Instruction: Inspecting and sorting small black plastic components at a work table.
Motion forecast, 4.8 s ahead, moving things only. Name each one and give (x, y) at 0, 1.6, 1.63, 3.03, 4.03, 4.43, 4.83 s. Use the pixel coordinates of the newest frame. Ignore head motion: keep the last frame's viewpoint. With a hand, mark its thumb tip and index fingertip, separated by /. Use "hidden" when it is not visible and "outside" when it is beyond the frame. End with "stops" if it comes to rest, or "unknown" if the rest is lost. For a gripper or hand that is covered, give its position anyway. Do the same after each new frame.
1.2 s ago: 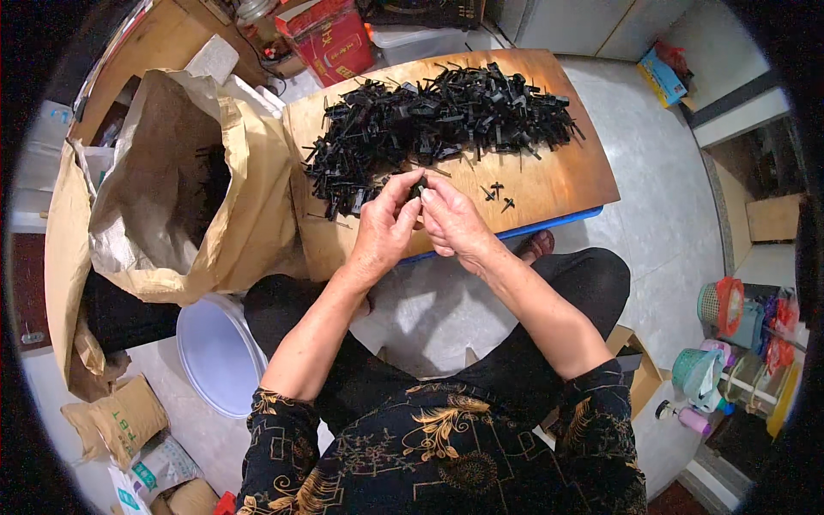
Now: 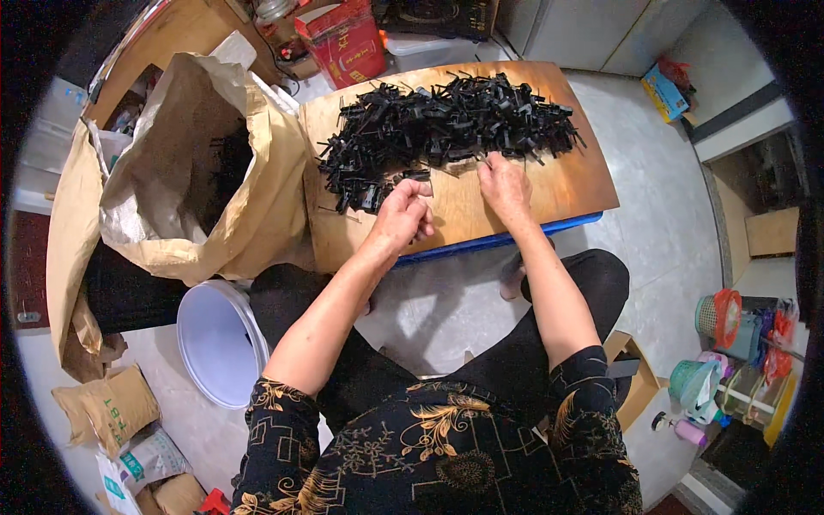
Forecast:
small black plastic component: (420, 232) hidden hidden hidden hidden (396, 219) (406, 226)
small black plastic component: hidden (425, 181) (425, 181) (425, 171) (413, 168) (415, 176) (437, 185)
left hand: (426, 198)/(430, 194) (429, 196)/(421, 171) (430, 195)/(422, 171) (425, 185)/(425, 160) (416, 181)/(409, 156) (410, 177)/(412, 158) (429, 187)/(435, 166)
right hand: (482, 166)/(491, 167) (455, 180)/(437, 191) (453, 181)/(436, 188) (435, 177)/(421, 175) (427, 179)/(419, 173) (450, 185)/(446, 180) (457, 185)/(455, 181)

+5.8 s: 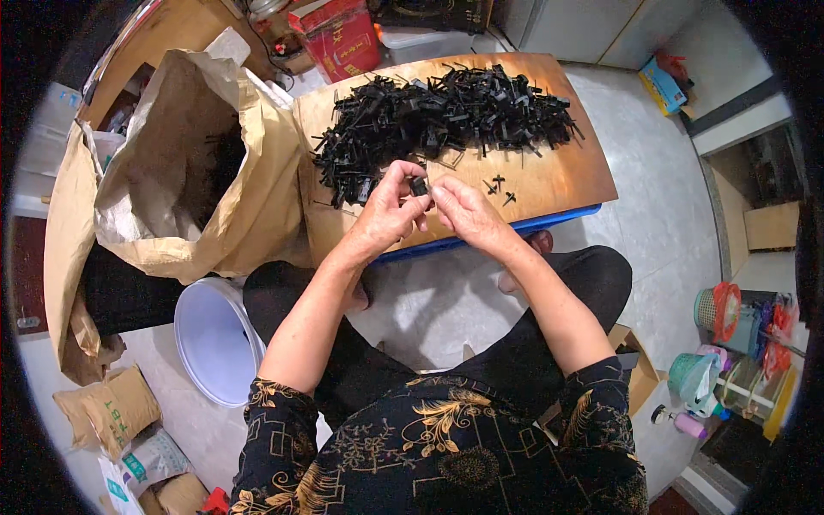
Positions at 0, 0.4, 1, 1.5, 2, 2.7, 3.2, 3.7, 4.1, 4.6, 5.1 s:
small black plastic component: (418, 187) (411, 191) (343, 182) (208, 327) hidden hidden hidden hidden hidden hidden hidden
small black plastic component: hidden hidden hidden hidden (436, 170) (433, 176) (416, 180) (415, 186) (411, 187) (389, 166) (433, 192)
left hand: (430, 197)/(424, 179) (422, 203)/(416, 185) (351, 197)/(342, 175) (213, 332)/(201, 319) (383, 227)/(357, 181) (444, 200)/(437, 165) (429, 193)/(422, 170) (431, 200)/(420, 181) (425, 200)/(416, 182) (403, 172)/(398, 155) (431, 186)/(443, 168)
right hand: (437, 185)/(431, 200) (424, 196)/(424, 207) (443, 165)/(440, 159) (457, 164)/(456, 158) (455, 166)/(450, 169) (443, 185)/(442, 188) (434, 178)/(426, 187) (428, 188)/(424, 196) (425, 189)/(424, 197) (435, 175)/(435, 166) (448, 180)/(441, 174)

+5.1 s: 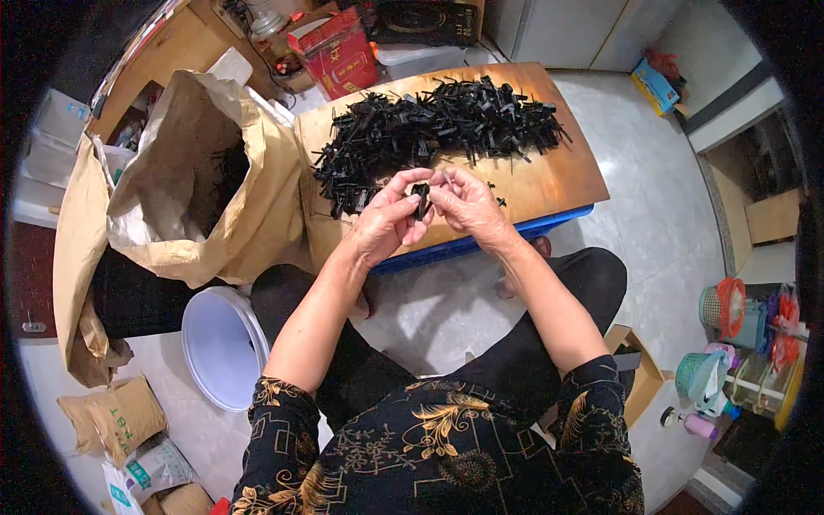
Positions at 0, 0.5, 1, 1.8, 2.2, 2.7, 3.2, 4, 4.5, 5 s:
small black plastic component: (421, 200) (421, 202) (415, 188) (393, 195) (358, 175) (402, 223) (410, 226) hidden hidden hidden
small black plastic component: hidden hidden hidden hidden hidden (445, 164) (441, 169) (403, 188) (408, 200) (407, 187)
left hand: (418, 194)/(430, 176) (428, 211)/(437, 188) (411, 196)/(415, 177) (394, 200)/(396, 177) (360, 173)/(362, 161) (406, 189)/(411, 189) (421, 181)/(427, 185) (418, 198)/(407, 179) (422, 208)/(413, 190) (416, 191)/(406, 172)
right hand: (435, 188)/(429, 183) (427, 197)/(419, 183) (423, 191)/(410, 189) (401, 190)/(393, 186) (441, 184)/(446, 171) (460, 169)/(466, 175) (457, 174)/(459, 182) (430, 191)/(425, 196) (421, 206)/(420, 207) (419, 192)/(417, 195)

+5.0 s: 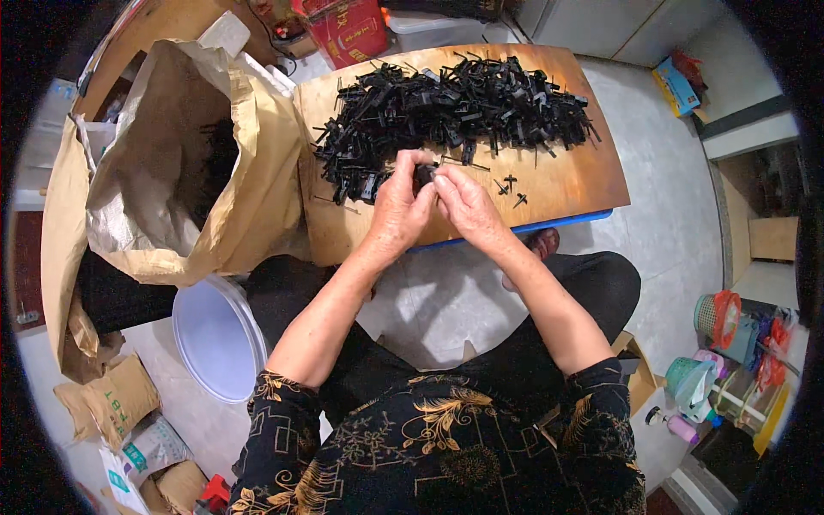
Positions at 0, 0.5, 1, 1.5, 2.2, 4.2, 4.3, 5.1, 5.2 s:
small black plastic component: (424, 175) (428, 186) (457, 200) (441, 180) (431, 182) hidden hidden hidden hidden
left hand: (434, 181)/(425, 159) (426, 184)/(442, 162) (456, 211)/(466, 184) (439, 192)/(441, 169) (430, 195)/(433, 169) (461, 207)/(443, 187) (461, 207)/(443, 187) (452, 217)/(433, 188) (451, 216)/(434, 187)
right hand: (437, 182)/(433, 184) (453, 182)/(447, 176) (460, 197)/(451, 191) (456, 184)/(437, 185) (439, 185)/(426, 181) (463, 205)/(460, 207) (464, 204)/(460, 207) (451, 205)/(447, 214) (450, 204)/(445, 212)

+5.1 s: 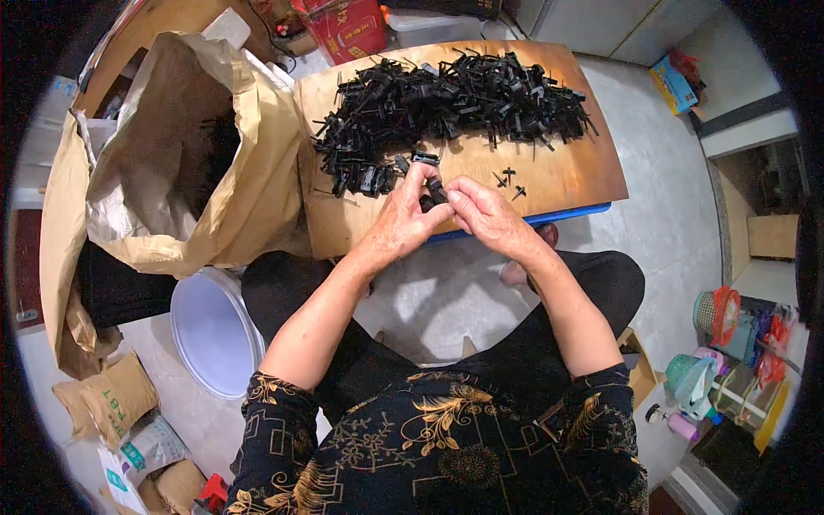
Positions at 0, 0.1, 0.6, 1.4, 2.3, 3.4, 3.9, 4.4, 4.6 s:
small black plastic component: (435, 191) (436, 191) (433, 187) (429, 202) (440, 175) (428, 182) hidden hidden hidden
left hand: (452, 208)/(433, 179) (451, 207)/(434, 179) (445, 199)/(436, 176) (436, 177)/(441, 167) (441, 189)/(441, 165) (427, 189)/(432, 167) (258, 267)/(256, 246) (240, 281)/(231, 266) (374, 214)/(382, 199)
right hand: (451, 195)/(447, 205) (449, 195)/(445, 203) (445, 186)/(440, 188) (460, 172)/(456, 174) (462, 178)/(446, 176) (434, 179)/(425, 170) (454, 169)/(439, 171) (462, 164)/(451, 171) (470, 155)/(458, 161)

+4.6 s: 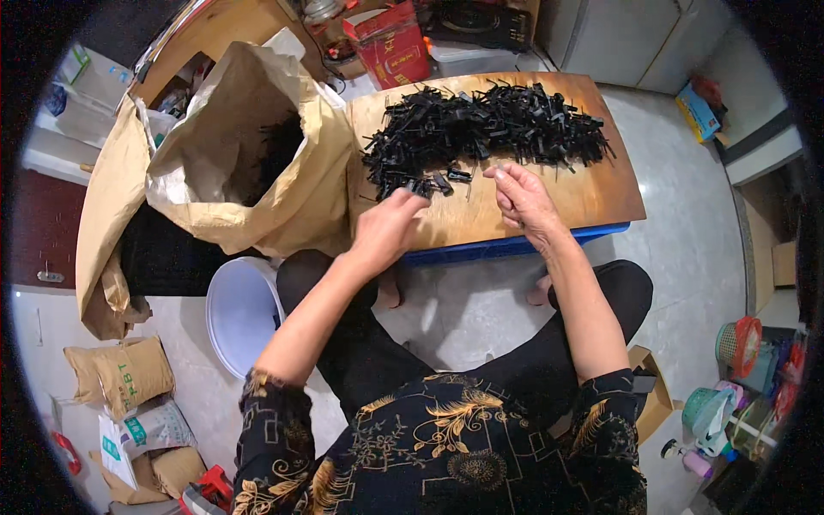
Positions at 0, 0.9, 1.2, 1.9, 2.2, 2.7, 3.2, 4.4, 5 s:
small black plastic component: (458, 176) (485, 183) (488, 200) (489, 189) (480, 195) (474, 198) (474, 185) (470, 190) (476, 198)
left hand: (414, 219)/(422, 207) (473, 202)/(466, 199) (472, 217)/(470, 211) (469, 208)/(465, 186) (481, 211)/(463, 173) (475, 207)/(477, 183) (470, 190)/(474, 172) (473, 192)/(480, 172) (485, 212)/(488, 187)
right hand: (498, 172)/(489, 177) (508, 166)/(506, 172) (499, 182)/(495, 188) (499, 177)/(493, 176) (487, 184)/(487, 180) (477, 189)/(477, 193) (482, 182)/(470, 182) (483, 193)/(477, 200) (485, 194)/(483, 206)

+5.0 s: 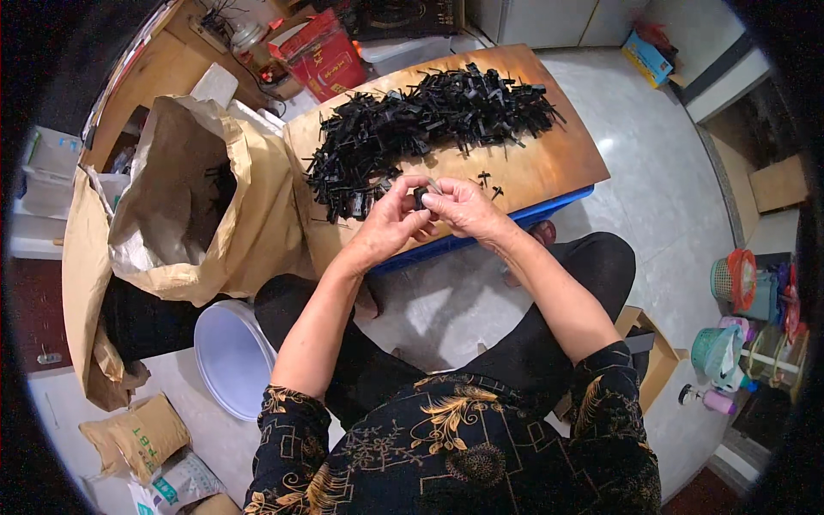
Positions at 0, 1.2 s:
small black plastic component: (421, 197) (388, 175)
left hand: (431, 210)/(430, 184) (398, 180)/(388, 168)
right hand: (427, 193)/(428, 204) (402, 176)/(400, 177)

